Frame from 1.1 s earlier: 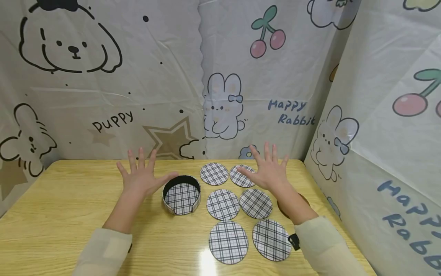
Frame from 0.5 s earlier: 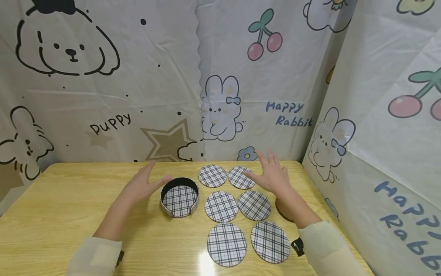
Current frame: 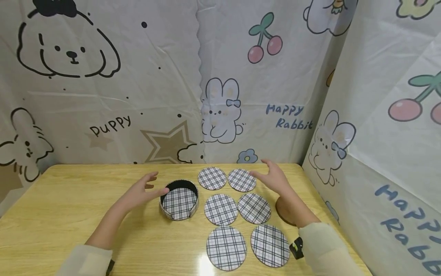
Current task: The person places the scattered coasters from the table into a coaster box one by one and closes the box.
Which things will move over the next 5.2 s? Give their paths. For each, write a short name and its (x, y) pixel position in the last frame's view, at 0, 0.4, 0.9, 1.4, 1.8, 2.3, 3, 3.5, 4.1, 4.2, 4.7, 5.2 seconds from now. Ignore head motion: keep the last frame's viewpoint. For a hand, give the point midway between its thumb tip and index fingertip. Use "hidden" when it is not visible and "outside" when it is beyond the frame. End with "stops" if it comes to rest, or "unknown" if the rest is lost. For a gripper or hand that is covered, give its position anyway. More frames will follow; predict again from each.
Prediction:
round plaid coaster: (242, 180) (242, 180) (242, 180) (242, 180) (241, 180) (241, 180) (242, 178) (244, 176) (238, 174) (236, 176) (222, 183) (209, 186)
left hand: (164, 178) (166, 190) (167, 197) stops
right hand: (256, 164) (257, 166) (255, 173) (252, 176) (250, 176) (249, 178) (252, 173) (253, 169) (248, 168) (246, 169) (233, 173) (220, 177)

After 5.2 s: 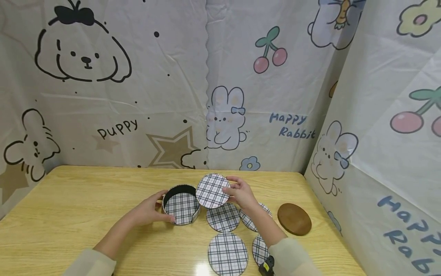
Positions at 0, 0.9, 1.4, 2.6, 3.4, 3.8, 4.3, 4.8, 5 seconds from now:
round plaid coaster: (213, 191) (189, 199) (182, 202) (181, 203) (182, 208) stops
right hand: (223, 182) (200, 187) (192, 190) (190, 191) (209, 191) (231, 192) (249, 196) (259, 201) (259, 202)

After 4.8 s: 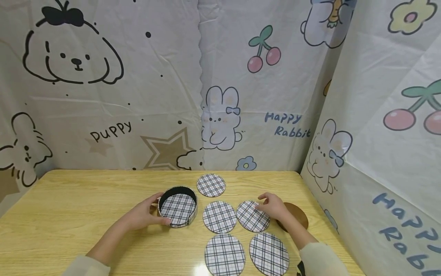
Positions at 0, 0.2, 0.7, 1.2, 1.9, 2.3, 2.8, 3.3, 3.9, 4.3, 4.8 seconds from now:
round plaid coaster: (253, 216) (253, 216) (253, 216) (253, 216) (254, 215) (253, 210) (243, 208) (233, 206) (219, 204) (212, 203) (202, 201)
right hand: (256, 201) (256, 202) (253, 205) (254, 205) (257, 199) (257, 194) (249, 192) (239, 190) (226, 187) (219, 186) (210, 184)

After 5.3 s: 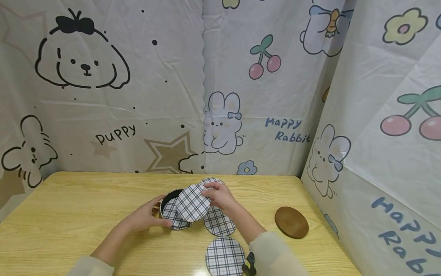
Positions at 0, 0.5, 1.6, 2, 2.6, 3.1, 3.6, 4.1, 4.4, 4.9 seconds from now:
round plaid coaster: (194, 202) (182, 204) (179, 206) (179, 208) (180, 212) stops
round plaid coaster: (270, 257) (270, 257) (270, 257) (270, 257) (270, 257) (270, 257) (270, 257) (270, 257) (273, 257) (274, 247)
right hand: (202, 187) (192, 189) (191, 195) (192, 197) (201, 198) (227, 209) (247, 232) (262, 245) (263, 244) (264, 229)

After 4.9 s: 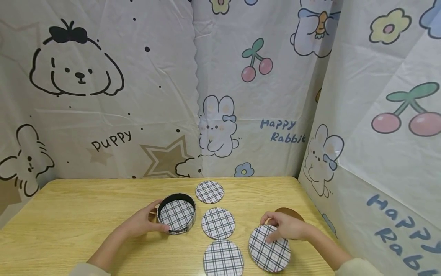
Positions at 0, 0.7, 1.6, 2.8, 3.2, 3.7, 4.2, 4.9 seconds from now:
round plaid coaster: (269, 248) (250, 223) (221, 213) (199, 207) (193, 207) (187, 207) (182, 207) (177, 209)
right hand: (261, 230) (247, 205) (222, 196) (201, 192) (197, 192) (192, 192) (187, 192) (183, 193)

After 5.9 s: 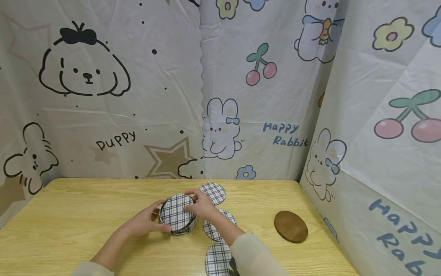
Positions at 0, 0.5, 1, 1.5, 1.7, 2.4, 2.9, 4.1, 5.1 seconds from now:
right hand: (185, 199) (186, 200) (188, 202) (207, 192) (215, 189) (220, 190) (219, 193) (225, 184) (223, 185)

